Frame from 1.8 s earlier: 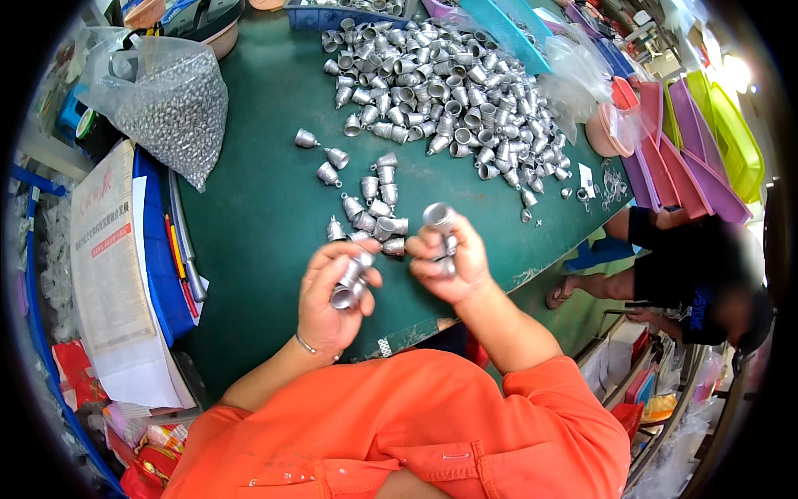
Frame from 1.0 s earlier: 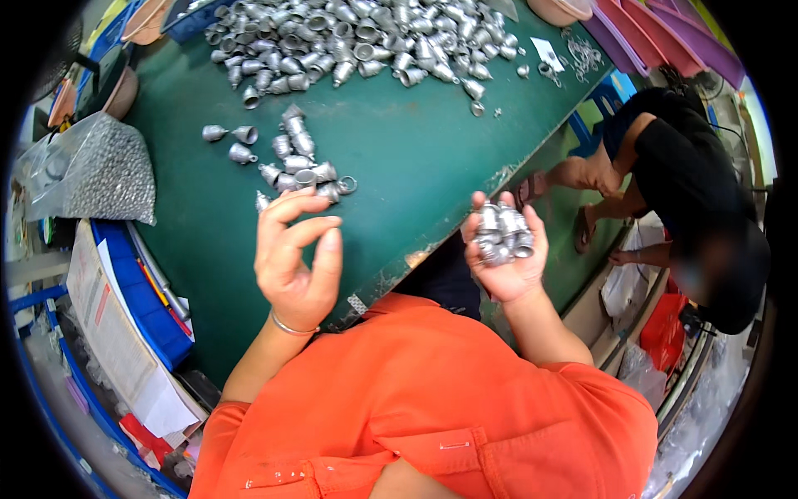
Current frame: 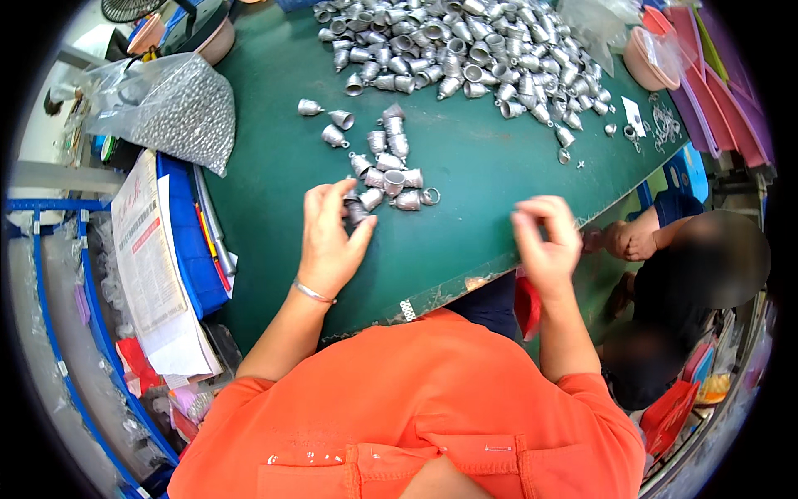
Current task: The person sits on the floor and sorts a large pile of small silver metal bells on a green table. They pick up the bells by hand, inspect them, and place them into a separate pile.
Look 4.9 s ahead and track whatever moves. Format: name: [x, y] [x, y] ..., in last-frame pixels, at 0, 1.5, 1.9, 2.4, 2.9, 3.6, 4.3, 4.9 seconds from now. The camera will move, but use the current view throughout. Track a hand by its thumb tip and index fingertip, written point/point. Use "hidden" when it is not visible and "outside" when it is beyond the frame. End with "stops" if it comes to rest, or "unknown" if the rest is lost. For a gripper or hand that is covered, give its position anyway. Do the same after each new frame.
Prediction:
silver bell: hidden hidden [426, 186] [447, 207] [410, 261] [392, 231] [393, 242] [351, 242]
silver bell: hidden hidden hidden [411, 189] [411, 189] [425, 218] [420, 242] [450, 221]
left hand: [369, 221]/[352, 183] [384, 231]/[379, 213] [380, 228]/[376, 210] [384, 230]/[382, 213] [393, 233]/[431, 245] [403, 248]/[386, 216] [405, 255]/[387, 225] [351, 221]/[364, 202]
right hand: [524, 218]/[529, 205] outside [442, 201]/[446, 176] [451, 218]/[454, 180] [442, 231]/[415, 233] [419, 242]/[425, 207] [419, 271]/[418, 224] [457, 199]/[433, 191]

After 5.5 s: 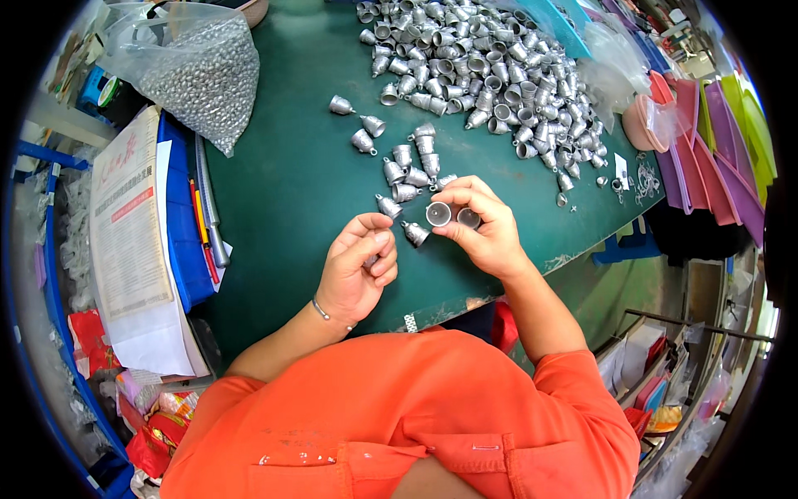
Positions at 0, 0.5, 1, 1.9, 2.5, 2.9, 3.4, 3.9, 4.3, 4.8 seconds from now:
silver bell: [372, 258] [393, 252] [360, 259] [366, 267] [373, 267] [369, 269] hidden hidden hidden hidden
silver bell: [469, 220] [447, 258] hidden hidden hidden hidden hidden hidden hidden hidden
silver bell: [438, 213] [416, 241] [373, 240] [381, 248] [390, 239] [391, 245] [388, 257] hidden hidden hidden
silver bell: [415, 233] [413, 238] [411, 242] [447, 232] [473, 187] [468, 197] hidden hidden hidden hidden
silver bell: [445, 181] [445, 181] [445, 181] [445, 181] [448, 185] [450, 184] [448, 213] hidden hidden hidden
silver bell: [405, 192] [405, 192] [405, 192] [405, 192] [405, 192] [405, 192] [405, 192] [405, 192] [407, 194] [451, 206]
left hand: [381, 234]/[387, 221] [407, 247]/[411, 224] [351, 211]/[382, 232] [359, 215]/[389, 241] [367, 223]/[390, 215] [362, 227]/[383, 230] [374, 227]/[389, 223] [376, 216]/[424, 232] [393, 232]/[423, 253] [390, 233]/[421, 251]
right hand: [441, 223]/[438, 195] [440, 218]/[431, 236] [431, 254]/[415, 231] [471, 236]/[431, 218] [454, 180]/[470, 179] [451, 190]/[465, 176] [464, 216]/[464, 186] [416, 257]/[406, 235] [421, 201]/[410, 181] [457, 221]/[441, 195]

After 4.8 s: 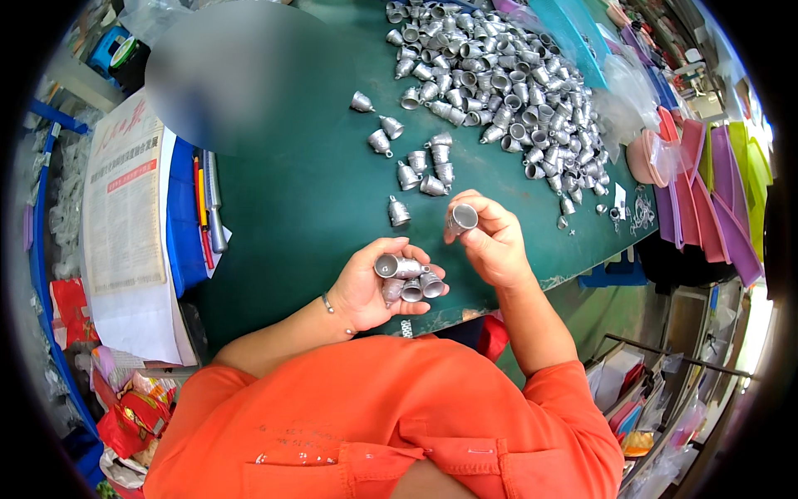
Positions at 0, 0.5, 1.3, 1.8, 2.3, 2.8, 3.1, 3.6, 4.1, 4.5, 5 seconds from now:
silver bell: [463, 217] [486, 197] hidden hidden hidden hidden hidden hidden hidden hidden hidden
silver bell: [433, 186] [433, 186] [472, 202] [482, 201] [490, 200] [503, 202] [495, 199] [481, 195] [482, 219] [465, 240] [460, 243]
silver bell: [444, 173] [444, 173] [444, 173] [444, 174] [459, 192] [490, 184] [484, 180] [475, 173] [467, 210] [457, 219] [444, 230]
silver bell: [440, 155] [440, 155] [440, 155] [440, 155] [440, 155] [440, 155] [436, 152] [452, 176] [444, 210] [419, 233] [421, 239]
left hand: [396, 236]/[426, 258] [396, 237]/[424, 258] [396, 238]/[424, 258] [396, 239]/[423, 258] [397, 239]/[424, 257] [397, 240]/[423, 258] [397, 240]/[423, 258] [397, 240]/[424, 259] [403, 245]/[420, 250] [402, 238]/[421, 244] [406, 243]/[413, 243]
right hand: [467, 233]/[454, 206] [462, 201]/[461, 185] [488, 199]/[455, 185] [445, 175]/[462, 169] [457, 204]/[463, 181] [503, 174]/[491, 158] [434, 155]/[445, 146] [447, 185]/[471, 160] [441, 219]/[447, 207] [427, 245]/[430, 241] [422, 256]/[426, 225]

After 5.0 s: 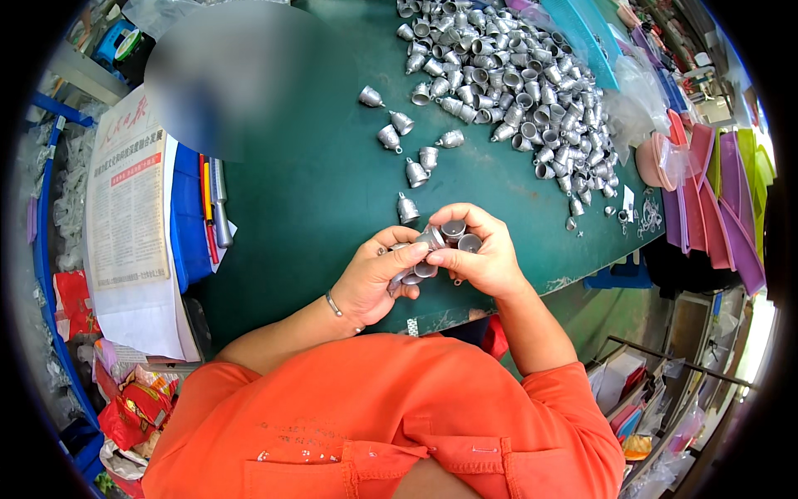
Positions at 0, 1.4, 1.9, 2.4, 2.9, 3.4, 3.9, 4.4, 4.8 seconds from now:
handful of silver bells: [418, 264] [415, 260] [536, 331] hidden hidden hidden hidden hidden hidden
silver bell: [428, 158] [428, 158] [428, 158] [428, 158] [428, 158] [455, 171] [393, 259] [407, 221] [388, 234]
silver bell: [451, 138] [451, 138] [451, 138] [451, 138] [451, 138] [451, 138] [454, 136] [463, 168] [467, 181]
left hand: [415, 241]/[422, 241] [418, 270]/[414, 240] [393, 245]/[399, 229] [389, 235]/[392, 223] [405, 242]/[408, 233] [405, 238]/[412, 232] [390, 222]/[414, 231] [385, 216]/[407, 208] [361, 206]/[403, 222]
right hand: [431, 255]/[436, 224] [440, 230]/[413, 224] [559, 321]/[549, 310] [533, 288]/[528, 285] [448, 165]/[453, 158] [455, 183]/[466, 154] [448, 133]/[466, 130] [455, 180]/[480, 133] [447, 195]/[421, 178]

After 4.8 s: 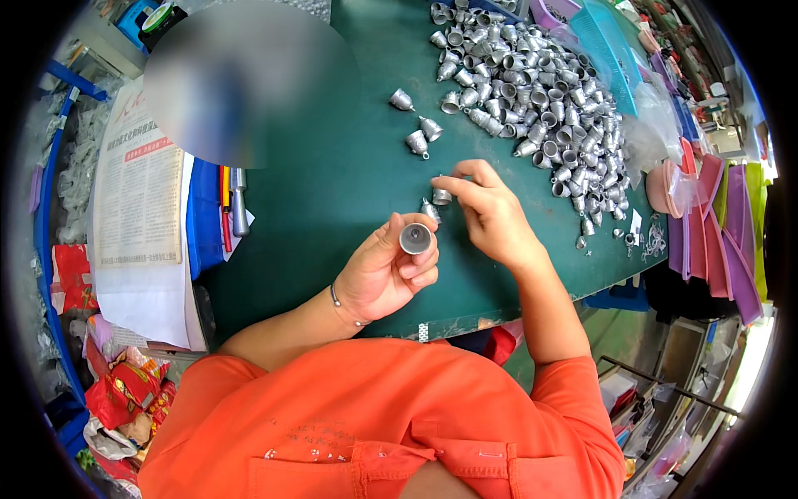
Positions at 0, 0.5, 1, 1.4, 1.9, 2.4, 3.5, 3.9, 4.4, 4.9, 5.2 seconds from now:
silver bell: [415, 238] [399, 232] [413, 245] [405, 257] [403, 255] [403, 254] [416, 282] stops
silver bell: [494, 194] [497, 209] [506, 222] [501, 238] hidden hidden hidden hidden hidden hidden hidden
silver bell: [441, 193] [469, 204] [483, 204] [472, 223] [594, 178] hidden hidden hidden hidden hidden hidden
silver bell: [430, 211] [430, 211] [430, 211] [430, 211] [430, 211] [430, 211] [489, 192] [436, 134] [496, 179] hidden hidden
silver bell: [418, 143] [418, 143] [418, 143] [418, 143] [418, 143] [418, 143] [418, 143] [416, 127] [471, 161] [500, 163] hidden
left hand: [389, 208]/[430, 228] [394, 209]/[417, 229] [404, 218]/[424, 230] [412, 228]/[424, 233] [407, 230]/[418, 235] [410, 232]/[422, 235] [434, 251]/[444, 264] stops
right hand: [469, 205]/[446, 185] [460, 216]/[467, 196] [485, 219]/[486, 177] [469, 232]/[479, 202] [596, 174]/[592, 179] [642, 137]/[644, 127] [501, 178]/[478, 161] [451, 138]/[427, 124] [468, 177]/[462, 157] [478, 153]/[470, 145] [438, 138]/[435, 114]

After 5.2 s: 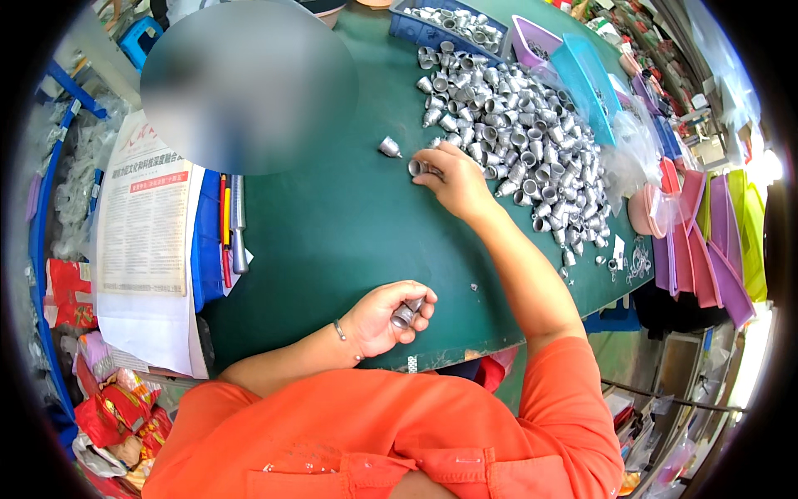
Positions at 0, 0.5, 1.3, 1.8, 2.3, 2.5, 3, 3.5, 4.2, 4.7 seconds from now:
silver bell: [404, 316] [404, 317] [404, 315] [405, 316] [361, 266] hidden hidden hidden hidden hidden
silver bell: [419, 167] [458, 201] [453, 223] [449, 237] hidden hidden hidden hidden hidden hidden
silver bell: [389, 147] [389, 147] [390, 145] [445, 201] hidden hidden hidden hidden hidden hidden
handful of silver bells: hidden hidden hidden hidden [441, 272] [410, 302] [532, 367] hidden hidden hidden
left hand: [419, 288]/[429, 300] [419, 289]/[430, 300] [419, 287]/[429, 299] [419, 288]/[430, 300] [381, 266]/[385, 252] [420, 307]/[425, 283] [396, 286]/[405, 277] [402, 281]/[413, 275] [443, 91]/[425, 66] [442, 54]/[420, 50]
right hand: [423, 182]/[419, 160] [472, 198]/[447, 183] [390, 156]/[393, 140] [449, 213]/[438, 194] [457, 243]/[424, 232] [422, 258]/[393, 258] [547, 354]/[540, 349] [523, 338]/[520, 335] [597, 164]/[602, 167] [596, 148]/[591, 157]

